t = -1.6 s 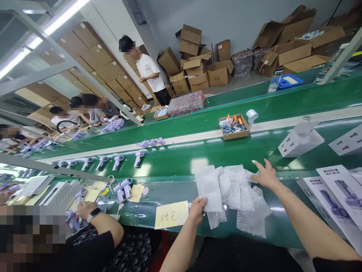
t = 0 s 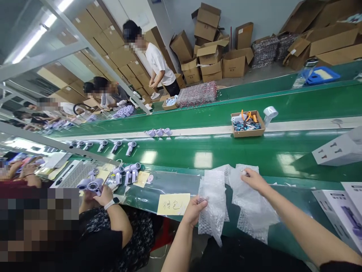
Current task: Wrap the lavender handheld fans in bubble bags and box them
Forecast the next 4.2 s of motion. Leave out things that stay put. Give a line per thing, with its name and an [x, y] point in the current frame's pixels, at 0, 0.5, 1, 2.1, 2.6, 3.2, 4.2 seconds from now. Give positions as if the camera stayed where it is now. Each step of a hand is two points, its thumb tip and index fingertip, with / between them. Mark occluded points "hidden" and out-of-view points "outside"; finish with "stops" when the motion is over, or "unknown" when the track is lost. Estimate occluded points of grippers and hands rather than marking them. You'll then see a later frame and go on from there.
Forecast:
stack of bubble bags: [214, 204] [243, 204] [237, 211] [217, 217] [235, 216] [216, 219] [229, 223]
left hand: [206, 201]/[208, 196] [246, 212]/[245, 209] [233, 209]/[233, 199] [213, 212]/[214, 204] [226, 211]/[225, 204] [211, 213]/[214, 205] [221, 217]/[222, 204]
right hand: [240, 177]/[243, 177] [251, 187]/[255, 188] [248, 175]/[252, 176] [244, 168]/[248, 169] [242, 199]/[243, 201] [226, 168]/[231, 169] [237, 202]/[229, 202]

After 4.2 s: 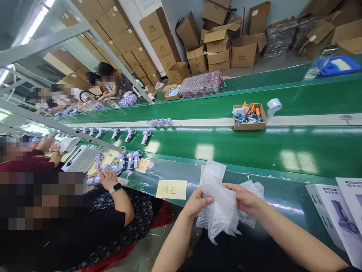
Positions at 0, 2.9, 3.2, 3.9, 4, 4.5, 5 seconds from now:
lavender handheld fan: hidden [177, 172] [177, 172] [179, 171] [179, 172] [264, 199] [261, 231]
stack of bubble bags: [218, 206] [206, 205] [213, 189] [214, 185] [214, 181] stops
clear bubble bag: hidden hidden hidden hidden [224, 185] [231, 185] [240, 186]
left hand: [211, 201]/[213, 190] [206, 200]/[207, 191] [209, 178]/[205, 170] [180, 178]/[177, 178] [181, 178]/[178, 181] [230, 210]/[231, 207] [237, 195]/[238, 196]
right hand: [227, 188]/[221, 188] [217, 166]/[218, 159] [226, 164]/[226, 159] [222, 200]/[219, 181] [221, 191]/[222, 183] [261, 194]/[263, 190] [260, 227]/[258, 209]

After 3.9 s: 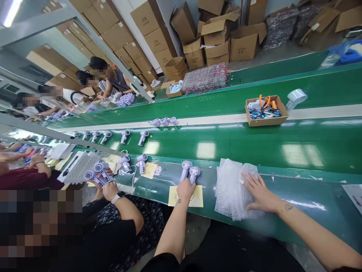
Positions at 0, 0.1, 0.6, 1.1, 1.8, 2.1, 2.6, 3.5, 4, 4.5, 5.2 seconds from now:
lavender handheld fan: [193, 175] [195, 177] [313, 209] [328, 256] [324, 248] [335, 252] [333, 257] outside [337, 222] [310, 207] [265, 186]
white fan box: hidden hidden hidden hidden hidden hidden hidden hidden hidden outside [304, 189]
clear bubble bag: hidden [251, 190] [255, 188] [268, 191] [276, 189] [277, 188] [277, 193] [334, 235] [305, 208] [280, 192] [251, 179]
left hand: [194, 183]/[191, 184] [197, 183]/[194, 187] [260, 219]/[261, 215] [269, 201]/[268, 202] [281, 209]/[283, 210] [298, 222]/[301, 222] [298, 237]/[300, 235] [334, 229]/[327, 205] [318, 200]/[297, 199] [288, 185]/[272, 183] [249, 175]/[240, 172]
right hand: [249, 207]/[241, 184] [250, 198]/[248, 187] [306, 202]/[303, 196] [322, 249]/[304, 220] [309, 228]/[297, 216] [312, 226]/[304, 210] [307, 230]/[308, 213] outside unknown

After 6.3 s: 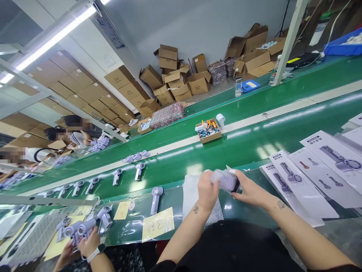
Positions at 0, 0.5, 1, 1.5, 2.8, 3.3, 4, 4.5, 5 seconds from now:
lavender handheld fan: [156, 199] [156, 199] [154, 193] [166, 189] [228, 214] [239, 201] [234, 190] [210, 183] [226, 184]
white fan box: [233, 182] [233, 190] [231, 150] [237, 138] stops
white fan box: hidden hidden hidden hidden hidden hidden [351, 163] [248, 174] [230, 182]
clear bubble bag: hidden hidden [211, 201] [211, 201] [218, 187] [241, 204] [230, 190] [211, 182] [230, 186]
left hand: [217, 179]/[216, 176] [241, 203]/[242, 187] [160, 193]/[158, 193] [174, 193]/[177, 198] [223, 203]/[227, 204] [225, 196]/[227, 195] [218, 180]/[218, 181] [197, 175]/[199, 177] [225, 193]/[230, 192]
right hand: [233, 193]/[229, 171] [240, 203]/[245, 176] [226, 160]/[228, 148] [216, 167]/[220, 169] [229, 200]/[233, 202] [257, 203]/[259, 213] outside [254, 166]/[247, 163] [233, 176]/[231, 177]

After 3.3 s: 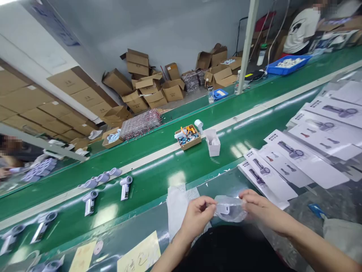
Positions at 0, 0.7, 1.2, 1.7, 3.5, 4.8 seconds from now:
lavender handheld fan: [229, 209] [222, 197] [197, 198] [213, 192] hidden hidden
lavender handheld fan: hidden hidden [134, 246] [134, 246] [157, 220] [212, 248]
white fan box: hidden [298, 153] [230, 175] [215, 186] [209, 144] [209, 144]
clear bubble bag: [229, 209] [216, 195] [198, 193] [215, 191] hidden hidden
clear bubble bag: hidden hidden hidden hidden [199, 215] [208, 204]
left hand: [214, 205]/[215, 203] [204, 189]/[204, 189] [182, 188]/[184, 190] [213, 201]/[217, 198] [166, 227]/[165, 231] [206, 218]/[210, 217]
right hand: [243, 204]/[246, 214] [340, 172]/[320, 168] [235, 168]/[229, 167] [218, 181]/[215, 183] unknown

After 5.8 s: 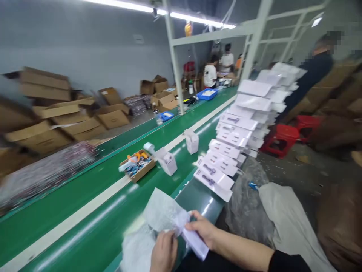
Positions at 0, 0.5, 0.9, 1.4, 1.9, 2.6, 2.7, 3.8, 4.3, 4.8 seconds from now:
lavender handheld fan: [190, 234] [195, 232] [192, 227] [180, 228] [164, 224] [161, 231] [161, 227] [169, 191] hidden hidden
lavender handheld fan: outside outside outside outside outside outside outside outside outside [162, 237]
white fan box: hidden [224, 163] [224, 163] [224, 163] [209, 162] [172, 212] [172, 212] [167, 192] [155, 172] [157, 172]
clear bubble bag: [164, 212] [178, 221] [191, 228] [177, 226] [160, 225] [159, 232] [158, 228] [170, 191] hidden hidden
left hand: [177, 235]/[179, 231] [187, 228]/[186, 231] [179, 230]/[180, 223] [174, 223]/[171, 220] [146, 227]/[145, 226] [148, 239]/[145, 236] [148, 232]/[146, 229] [149, 242]/[146, 233] outside outside
right hand: [189, 226]/[190, 216] [195, 226]/[198, 225] [201, 218]/[204, 224] [241, 177]/[231, 169] [222, 156]/[221, 158] [179, 202]/[177, 191] [179, 225]/[176, 206] [172, 199]/[171, 182] [163, 176]/[161, 166] [155, 238]/[158, 237]

